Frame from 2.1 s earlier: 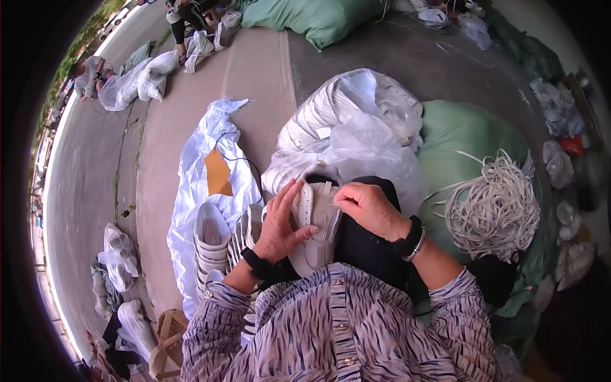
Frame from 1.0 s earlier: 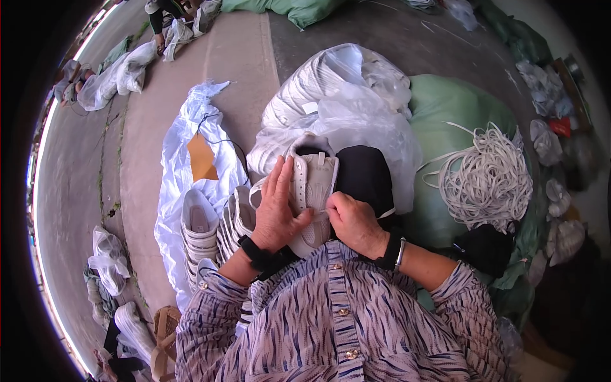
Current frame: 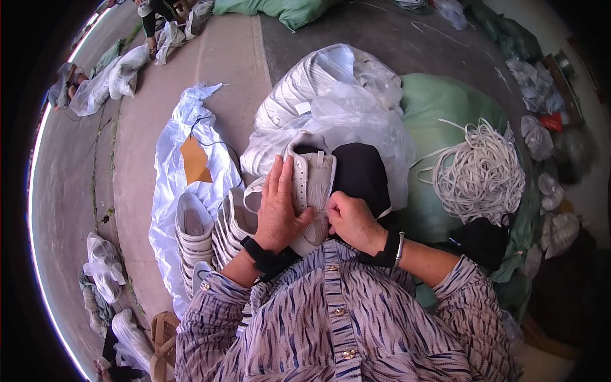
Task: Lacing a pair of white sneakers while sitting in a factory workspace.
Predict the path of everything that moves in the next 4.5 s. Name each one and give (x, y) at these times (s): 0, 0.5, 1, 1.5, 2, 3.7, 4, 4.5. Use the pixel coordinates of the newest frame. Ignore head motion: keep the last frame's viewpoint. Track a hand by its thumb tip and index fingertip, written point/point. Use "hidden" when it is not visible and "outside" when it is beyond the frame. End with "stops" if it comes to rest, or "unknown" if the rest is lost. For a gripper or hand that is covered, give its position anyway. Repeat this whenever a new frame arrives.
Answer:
white flat shoelace: (322, 213) (322, 211) (322, 212) (322, 210) (318, 209) (323, 210) (312, 210) (306, 209)
left hand: (306, 212)/(288, 157) (303, 212)/(289, 157) (303, 211)/(288, 158) (305, 210)/(290, 158) (302, 210)/(287, 158) (306, 210)/(291, 157) (307, 211)/(286, 161) (287, 222)/(303, 203)
right hand: (328, 210)/(331, 211) (329, 209)/(329, 211) (329, 211)/(329, 212) (328, 210)/(328, 210) (325, 206)/(323, 210) (328, 210)/(328, 212) (317, 210)/(318, 214) (316, 209)/(316, 212)

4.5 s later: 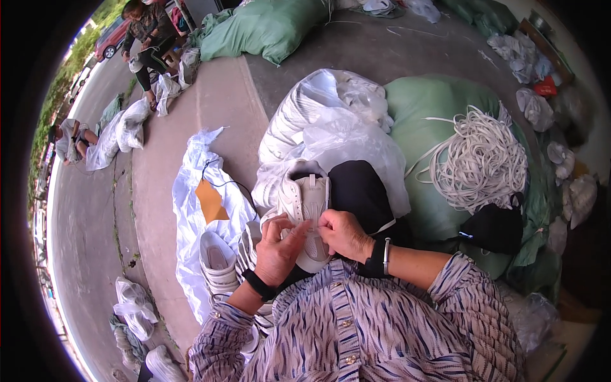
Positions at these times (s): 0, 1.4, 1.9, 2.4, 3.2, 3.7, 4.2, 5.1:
white flat shoelace: (313, 229) (283, 222) (328, 220) (331, 216) (328, 230) (328, 226) (328, 229) (317, 203)
left hand: (298, 243)/(308, 224) (205, 213)/(216, 213) (126, 347)/(133, 340) (94, 335)/(102, 327) (317, 206)/(318, 203) (327, 219)/(317, 225) (324, 229)/(314, 222) (313, 209)/(313, 210)
right hand: (322, 228)/(324, 231) (363, 218)/(355, 225) (559, 170)/(554, 150) (559, 192)/(555, 182) (339, 227)/(342, 226) (335, 229)/(338, 229) (335, 225)/(333, 224) (324, 229)/(327, 228)

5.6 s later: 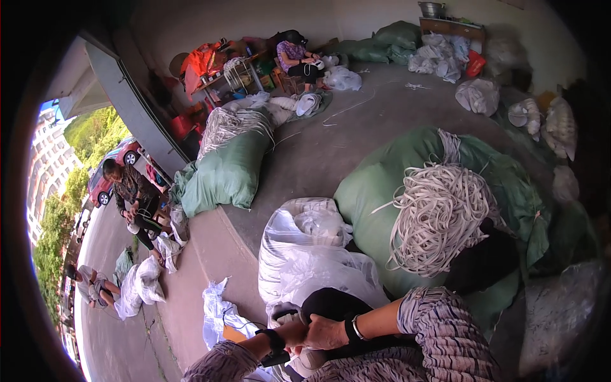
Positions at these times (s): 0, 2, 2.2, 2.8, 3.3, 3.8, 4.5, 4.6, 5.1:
white flat shoelace: hidden (320, 346) (321, 342) (313, 347) (313, 346) (308, 347) (305, 347) (306, 346) (287, 321)
left hand: (308, 339)/(305, 345) (298, 348)/(297, 349) (302, 355)/(303, 355) (308, 355)/(309, 357) (311, 351)/(309, 353) (304, 350)/(294, 344) (310, 354)/(298, 351) (309, 353)/(297, 349) (277, 309)/(286, 305)
right hand: (310, 344)/(307, 344) (336, 346)/(341, 345) (359, 337)/(366, 336) (305, 338)/(311, 345) (313, 337)/(312, 343) (307, 346)/(315, 352) (303, 345)/(300, 344) (311, 349)/(312, 348) (281, 288)/(282, 284)

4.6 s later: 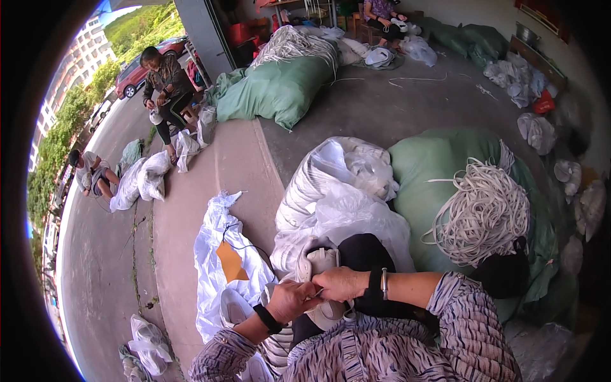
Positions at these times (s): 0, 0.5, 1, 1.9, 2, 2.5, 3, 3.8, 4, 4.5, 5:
white flat shoelace: (320, 293) (323, 260) (323, 256) (353, 251) (357, 250) (373, 247) (336, 291) (354, 287) (349, 288) (328, 273) (327, 271)
left hand: (321, 302)/(311, 294) (318, 242)/(327, 241) (319, 238)/(329, 237) (319, 297)/(318, 268) (311, 286)/(317, 264) (341, 275)/(347, 279) (321, 308)/(314, 299) (335, 298)/(335, 291) (333, 304)/(334, 297) (324, 310)/(315, 290) (311, 305)/(317, 297)
right hand: (324, 297)/(324, 296) (332, 220)/(334, 216) (326, 221)/(311, 232) unknown

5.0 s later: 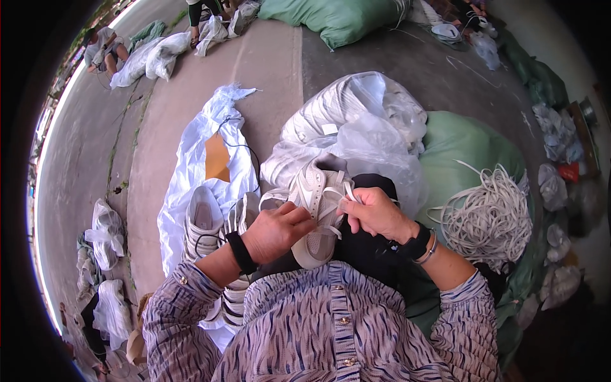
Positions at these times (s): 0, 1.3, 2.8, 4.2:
white flat shoelace: (334, 201) (359, 171) (334, 204) (340, 208)
left hand: (300, 233)/(311, 225) (305, 262)/(316, 253) (315, 222)/(313, 216) (324, 231)/(322, 226)
right hand: (344, 205)/(343, 215) (393, 104)/(397, 127) (333, 230)/(336, 226) (351, 219)/(352, 217)

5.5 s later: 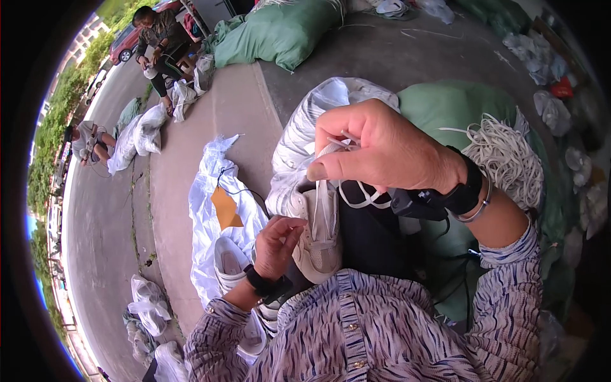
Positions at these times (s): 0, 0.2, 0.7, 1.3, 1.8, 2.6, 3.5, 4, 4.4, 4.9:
white sneaker: (317, 231) (317, 231) (317, 231) (317, 231) (317, 231) (315, 228) (312, 233) (313, 203) (311, 199) (308, 193)
white flat shoelace: (323, 202) (323, 238) (328, 233) (324, 238) (324, 241) (318, 241) (325, 240) hidden hidden hidden
left hand: (308, 239)/(311, 232) (335, 235)/(335, 220) (188, 236)/(194, 232) (194, 225)/(203, 239) (306, 259)/(302, 261) (304, 243)/(306, 248) (308, 238)/(307, 231) (301, 226)/(308, 215) (358, 212)/(361, 204) (321, 205)/(322, 201)
right hand: (314, 175)/(341, 177) (309, 215)/(331, 194) (477, 164)/(473, 177) (375, 201)/(371, 204) (348, 228)/(349, 228) (339, 239)/(344, 235) (346, 230)/(342, 228) (335, 228)/(324, 218) (327, 234)/(329, 227) (329, 229)/(334, 225)

